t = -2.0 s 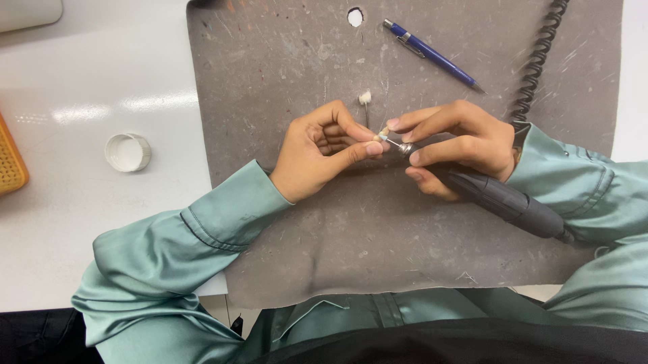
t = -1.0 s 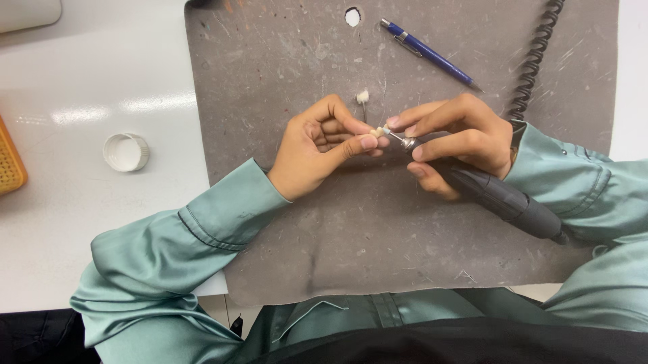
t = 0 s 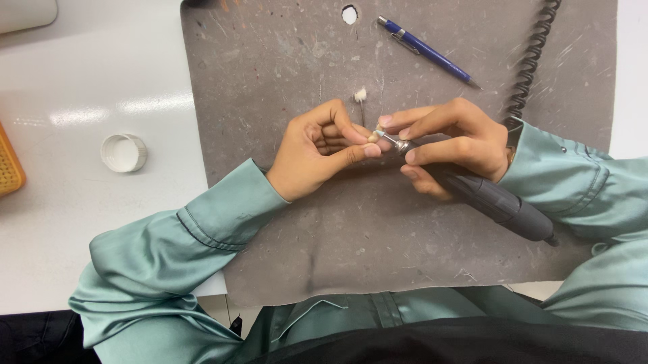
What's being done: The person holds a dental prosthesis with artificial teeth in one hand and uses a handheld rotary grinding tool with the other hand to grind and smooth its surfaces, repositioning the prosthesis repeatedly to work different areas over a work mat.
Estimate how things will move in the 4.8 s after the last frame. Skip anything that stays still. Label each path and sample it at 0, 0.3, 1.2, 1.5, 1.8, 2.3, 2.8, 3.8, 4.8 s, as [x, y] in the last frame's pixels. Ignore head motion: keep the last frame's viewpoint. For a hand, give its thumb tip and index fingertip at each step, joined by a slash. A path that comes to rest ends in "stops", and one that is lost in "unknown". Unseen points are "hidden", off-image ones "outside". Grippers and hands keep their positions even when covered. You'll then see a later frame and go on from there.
left hand: [368, 151]/[353, 140] [367, 151]/[354, 140] [367, 151]/[353, 140] [369, 152]/[355, 141] [369, 151]/[353, 141] [369, 149]/[354, 139] [368, 151]/[352, 140] [366, 145]/[352, 136] [362, 137]/[355, 131]
right hand: [403, 170]/[410, 154] [402, 172]/[408, 155] [401, 171]/[406, 157] [400, 173]/[407, 157] [399, 171]/[404, 158] [400, 172]/[404, 158] [400, 171]/[403, 157] [403, 173]/[407, 155] [414, 165]/[426, 137]

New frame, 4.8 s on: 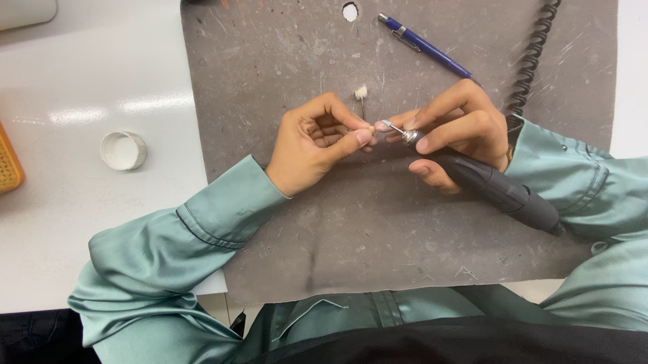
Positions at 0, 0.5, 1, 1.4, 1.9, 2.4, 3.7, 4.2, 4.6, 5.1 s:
ivory dental bridge prosthesis: [371, 129] [370, 125] [359, 124] [360, 121] [363, 124] [361, 131] stops
left hand: [362, 136]/[355, 130] [361, 126]/[364, 118] [363, 132]/[365, 120] [363, 135]/[366, 114] [363, 135]/[367, 118] [366, 139]/[362, 125] [369, 143]/[368, 127] stops
right hand: [414, 164]/[426, 136] [414, 157]/[426, 134] [410, 159]/[422, 133] [407, 158]/[420, 134] [408, 153]/[416, 133] [409, 162]/[417, 143] [408, 159]/[417, 142] [406, 163]/[414, 144] [405, 164]/[413, 145] [405, 166]/[410, 148]

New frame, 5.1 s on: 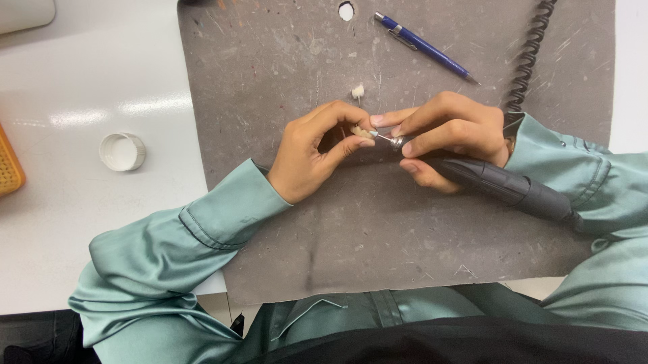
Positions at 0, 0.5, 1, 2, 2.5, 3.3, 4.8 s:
dark gray rotary grinding handpiece: [483, 177] [485, 173] [478, 178] [477, 183] [476, 183] [468, 178] [466, 134]
left hand: [367, 143]/[367, 127] [368, 145]/[356, 130] [368, 145]/[354, 131] [368, 146]/[355, 133] [366, 144]/[353, 132] [369, 142]/[360, 126] [362, 141]/[374, 116]
right hand: [404, 165]/[408, 147] [406, 158]/[413, 141] [397, 164]/[403, 149] [396, 166]/[399, 155] [396, 165]/[399, 154] [394, 158]/[408, 133] [388, 133]/[408, 107]

